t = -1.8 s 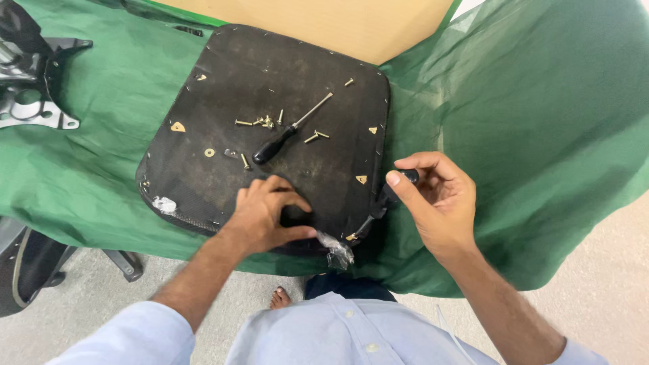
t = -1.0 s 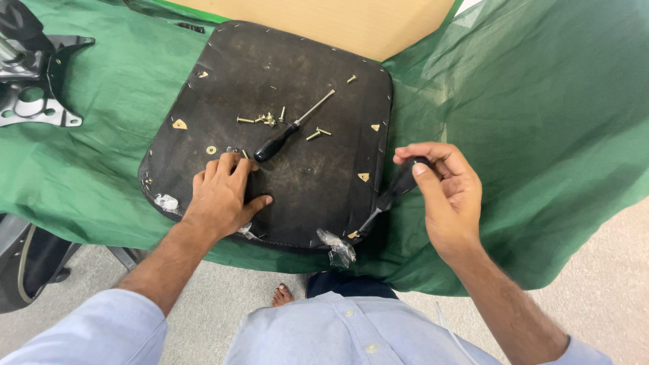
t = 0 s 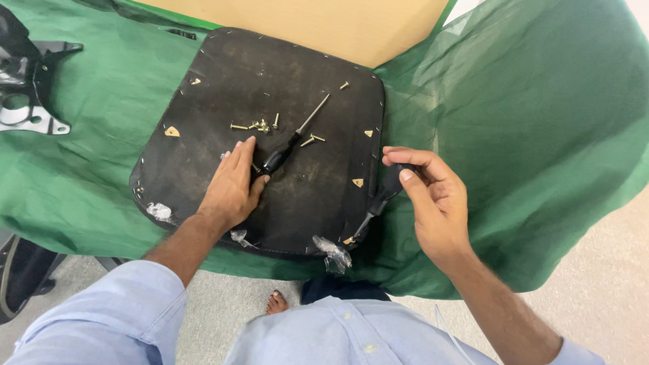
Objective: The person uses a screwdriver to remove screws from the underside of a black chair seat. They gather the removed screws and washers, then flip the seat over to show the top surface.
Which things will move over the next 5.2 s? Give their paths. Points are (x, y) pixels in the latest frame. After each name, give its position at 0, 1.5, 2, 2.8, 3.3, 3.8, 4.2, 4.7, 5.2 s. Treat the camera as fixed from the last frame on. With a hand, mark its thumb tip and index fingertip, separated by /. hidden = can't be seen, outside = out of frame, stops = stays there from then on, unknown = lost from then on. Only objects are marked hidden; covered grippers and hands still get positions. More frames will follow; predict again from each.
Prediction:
left hand: (264, 178)/(249, 138) (280, 216)/(224, 244) (315, 222)/(312, 248) (311, 225)/(315, 244) (309, 226)/(312, 249) (310, 226)/(313, 246) (333, 241)/(325, 259) (266, 267)/(292, 190) (269, 263)/(294, 190)
right hand: (402, 173)/(392, 160) (392, 181)/(394, 169) (388, 175)/(390, 163) (369, 186)/(383, 163) (373, 187)/(375, 163) (379, 185)/(377, 160) (378, 191)/(377, 175) (383, 186)/(381, 169) (371, 196)/(375, 178)

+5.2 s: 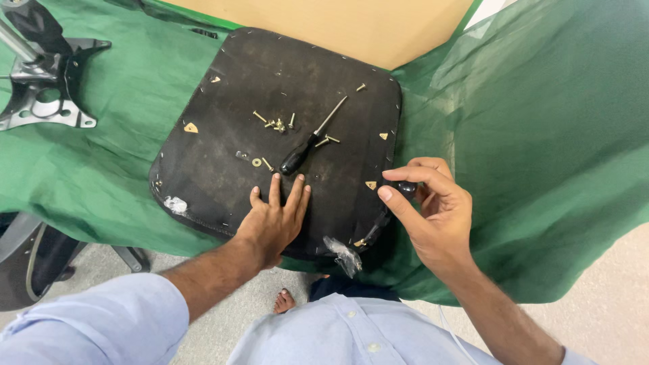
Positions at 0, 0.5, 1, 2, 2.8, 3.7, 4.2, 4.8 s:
left hand: (278, 258)/(306, 187) (308, 264)/(306, 186) (325, 263)/(326, 190) (327, 264)/(324, 191) (332, 268)/(324, 191) stops
right hand: (383, 195)/(389, 178) (395, 191)/(397, 177) (392, 190)/(394, 176) (394, 197)/(397, 176) (405, 185)/(404, 168) (400, 180)/(407, 169) (392, 184)/(397, 173) (389, 182)/(398, 172)

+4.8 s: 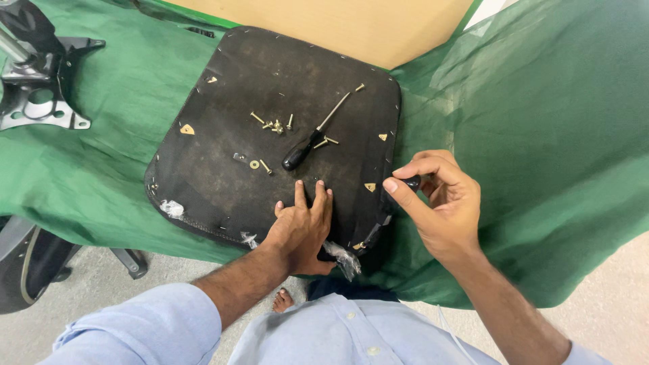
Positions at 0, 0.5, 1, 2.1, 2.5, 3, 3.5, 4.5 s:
right hand: (389, 185)/(398, 176) (393, 187)/(403, 177) (395, 184)/(398, 172) (397, 191)/(411, 173) (404, 190)/(411, 175) (398, 193)/(401, 177) (405, 190)/(410, 170) (407, 189)/(415, 167)

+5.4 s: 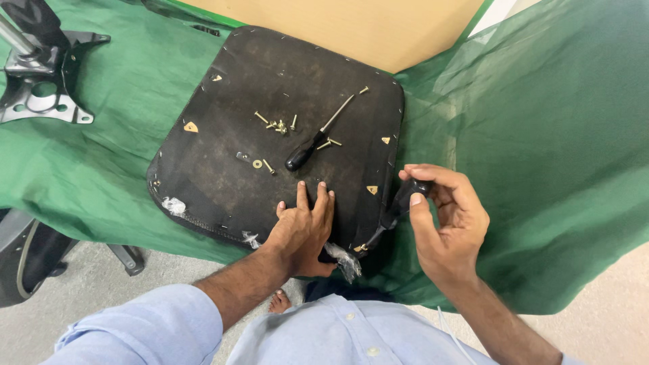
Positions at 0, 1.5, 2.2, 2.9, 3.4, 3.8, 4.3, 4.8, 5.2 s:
black-handled screwdriver with dark shaft: (396, 206) (399, 220) (401, 215) (403, 220) (401, 221) (395, 209) (399, 223) (398, 222) (396, 210)
right hand: (415, 196)/(419, 175) (417, 198)/(420, 195) (444, 178)/(409, 197) (460, 175)/(415, 205) (464, 173)/(413, 207) (425, 179)/(393, 179) (421, 182)/(415, 192) (447, 179)/(404, 193) (434, 177)/(401, 193)

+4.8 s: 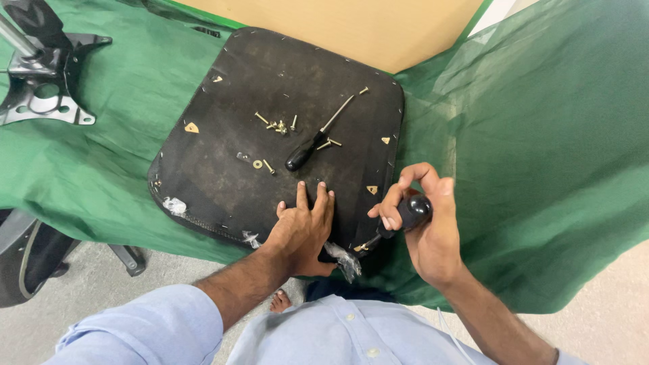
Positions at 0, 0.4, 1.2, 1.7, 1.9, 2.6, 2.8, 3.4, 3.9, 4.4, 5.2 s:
black-handled screwdriver with dark shaft: (398, 220) (396, 208) (393, 211) (396, 213) (395, 209) (395, 206) (399, 212) (400, 210) (398, 207) (396, 205) (390, 205)
right hand: (446, 178)/(404, 191) (433, 176)/(401, 191) (413, 178)/(405, 181) (408, 182)/(408, 183) (424, 178)/(401, 183) (424, 176)/(394, 168) (440, 175)/(416, 179) (433, 183)/(411, 169) (447, 174)/(402, 175) (431, 176)/(397, 165) (396, 190)/(391, 178)

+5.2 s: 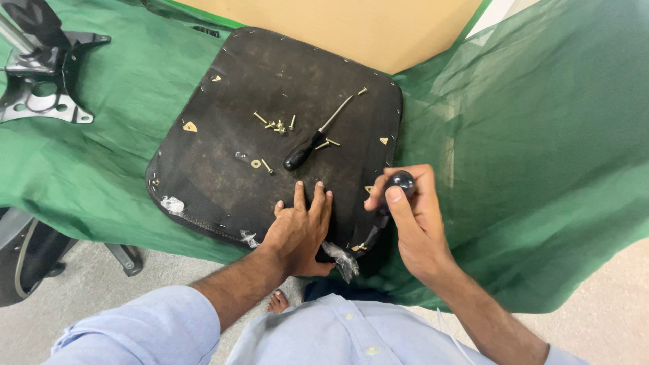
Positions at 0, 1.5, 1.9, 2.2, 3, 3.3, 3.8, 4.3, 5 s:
black-handled screwdriver with dark shaft: (387, 205) (394, 204) (395, 207) (392, 206) (394, 207) (401, 215) (403, 220) (391, 205) (394, 215)
left hand: (333, 274)/(325, 193) (363, 253)/(363, 242) stops
right hand: (393, 190)/(388, 178) (386, 200)/(407, 171) (406, 201)/(412, 179) (396, 199)/(400, 176) (388, 206)/(403, 175) (403, 202)/(412, 193) (463, 165)/(409, 207) (420, 180)/(391, 172) (422, 180)/(402, 177)

